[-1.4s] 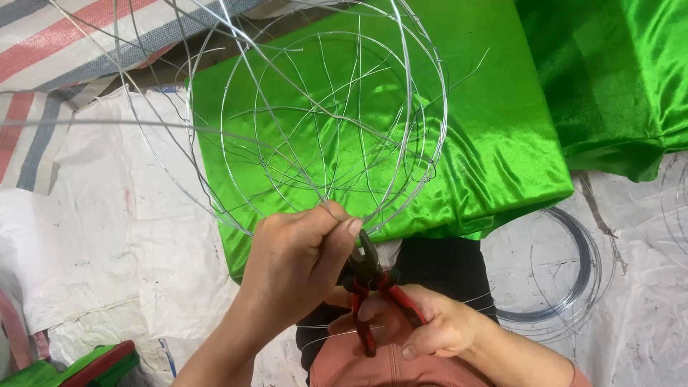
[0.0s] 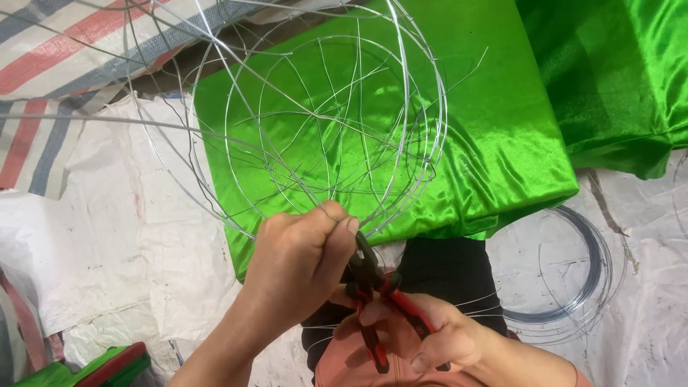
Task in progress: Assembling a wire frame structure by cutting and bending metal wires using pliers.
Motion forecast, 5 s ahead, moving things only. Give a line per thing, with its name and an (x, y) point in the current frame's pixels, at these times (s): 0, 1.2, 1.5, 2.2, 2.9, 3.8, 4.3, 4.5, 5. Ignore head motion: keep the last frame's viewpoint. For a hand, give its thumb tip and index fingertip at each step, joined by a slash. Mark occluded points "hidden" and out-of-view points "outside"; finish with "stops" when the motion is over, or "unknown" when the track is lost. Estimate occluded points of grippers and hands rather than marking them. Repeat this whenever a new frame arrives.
red and black pliers: (382, 299) (390, 304) (385, 302) (386, 289) (388, 289) (480, 231) (457, 247) (453, 247) (447, 232)
round silver wire frame: (310, 116) (312, 112) (308, 109) (303, 105) (303, 108) (289, 117) (292, 123) stops
left hand: (347, 224)/(342, 252) (350, 226)/(351, 241) (346, 224)/(349, 236) (351, 220)/(350, 228) (351, 211)/(342, 230) (355, 223)/(347, 186) (354, 218)/(360, 214) (347, 212)/(349, 213) (339, 207)/(346, 205)
right hand: (425, 370)/(370, 322) (436, 365)/(397, 343) (421, 367)/(393, 340) (416, 353)/(372, 312) (405, 345)/(386, 325) (464, 223)/(411, 182) (495, 236)/(450, 184) (473, 226)/(459, 189) (460, 206)/(456, 179)

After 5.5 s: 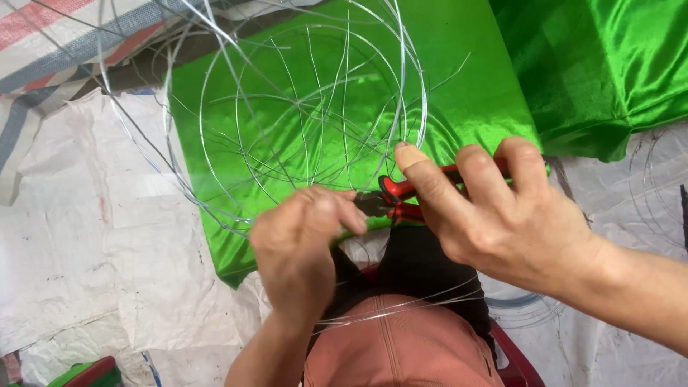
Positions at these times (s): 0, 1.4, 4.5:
red and black pliers: (435, 193) (484, 142) (467, 159)
round silver wire frame: (288, 108) (274, 104) (306, 82)
left hand: (331, 201)/(357, 225) (339, 189)/(358, 181) (242, 193)/(202, 159)
right hand: (440, 170)/(437, 157) (483, 161)/(490, 140) unknown

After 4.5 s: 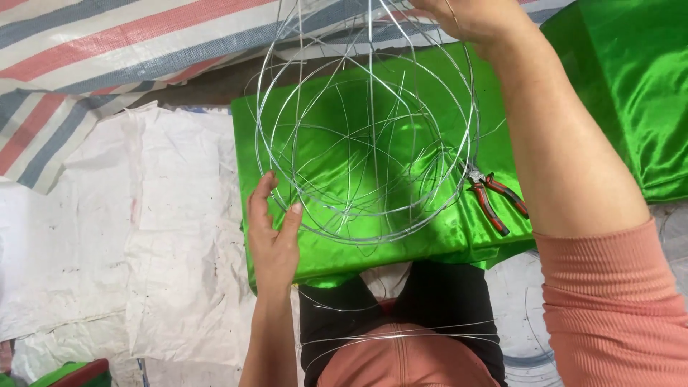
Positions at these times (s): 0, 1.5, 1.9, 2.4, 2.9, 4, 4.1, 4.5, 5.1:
round silver wire frame: (365, 124) (351, 101) (334, 100) (327, 120) (327, 131) (335, 133) (332, 134) stops
left hand: (298, 205)/(269, 173) (279, 175)/(270, 159) (224, 139)/(224, 122) (215, 169)/(178, 156) (384, 158)/(395, 124) (352, 199)/(355, 179) (350, 212)/(352, 199) (385, 210)/(377, 182) (364, 175)/(389, 168)

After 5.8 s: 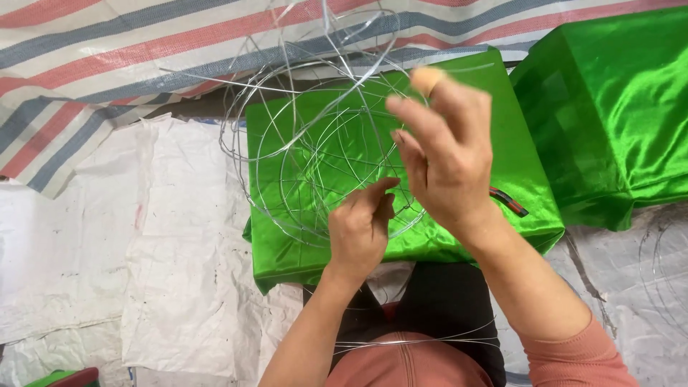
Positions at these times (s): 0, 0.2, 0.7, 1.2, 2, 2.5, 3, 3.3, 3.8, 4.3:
left hand: (387, 194)/(395, 177) (388, 200)/(388, 179) (318, 100)/(330, 79) (345, 138)/(354, 132) (395, 212)/(373, 180) (374, 194)/(372, 194) (370, 184)/(375, 189) (365, 178)/(371, 189) (357, 182)/(362, 186) (361, 180)/(369, 188)
right hand: (394, 125)/(387, 106) (378, 138)/(380, 106) (393, 191)/(384, 182) (397, 195)/(392, 174) (396, 199)/(389, 165) (388, 189)/(389, 158) (396, 162)/(382, 144) (413, 162)/(402, 146) (375, 173)/(374, 168) (367, 139)/(360, 122)

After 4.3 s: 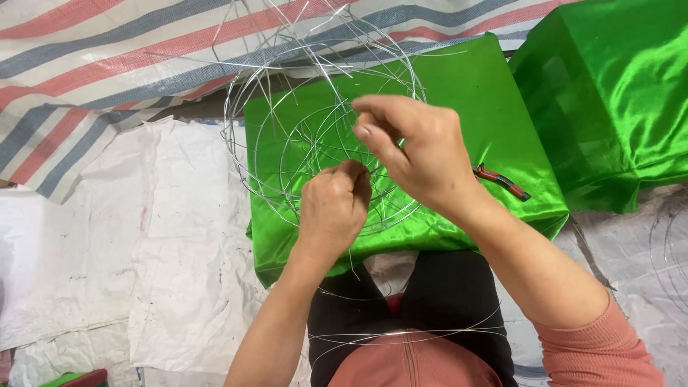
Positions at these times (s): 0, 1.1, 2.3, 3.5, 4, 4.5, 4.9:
round silver wire frame: (325, 127) (323, 134) (329, 128) (328, 127) (337, 119) (331, 120) (338, 119)
left hand: (358, 172)/(366, 180) (372, 186)/(385, 153) (388, 210)/(387, 192) (349, 184)/(338, 162) (374, 201)/(383, 166) (357, 180)/(362, 164) (349, 183)/(365, 155)
right hand: (361, 128)/(353, 112) (339, 85)/(309, 61) (352, 174)/(344, 164) (373, 166)/(342, 147) (368, 166)/(365, 153) (400, 195)/(388, 194) (407, 192)/(396, 189)

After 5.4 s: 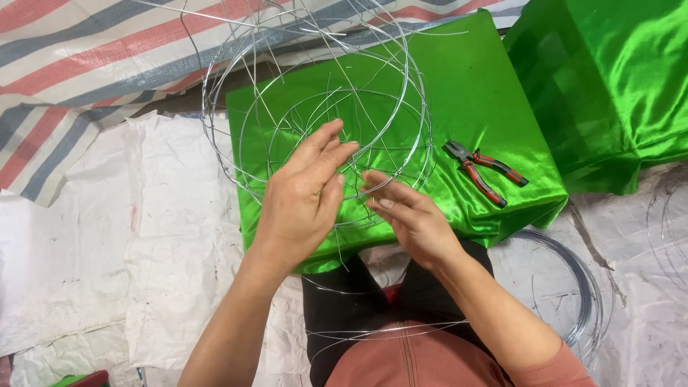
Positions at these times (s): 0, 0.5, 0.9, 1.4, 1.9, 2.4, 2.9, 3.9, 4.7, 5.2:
round silver wire frame: (319, 118) (317, 116) (314, 117) (318, 116) (320, 120) (315, 120) (318, 123) (316, 119) (311, 133) (311, 127)
left hand: (336, 177)/(358, 148) (361, 182)/(354, 154) (359, 180)/(357, 153) (346, 183)/(357, 159) (338, 187)/(352, 166) (352, 190)/(359, 170) (350, 191)/(355, 176) (354, 206)/(355, 198) (352, 194)/(359, 164) (353, 189)/(356, 165)
right hand: (382, 203)/(368, 177) (342, 166)/(335, 159) (342, 162)/(336, 166) (341, 153)/(337, 150) (345, 150)/(342, 144) (348, 154)/(344, 141) (352, 182)/(340, 177) (366, 185)/(364, 194) (395, 219)/(386, 209) (363, 189)/(350, 180)

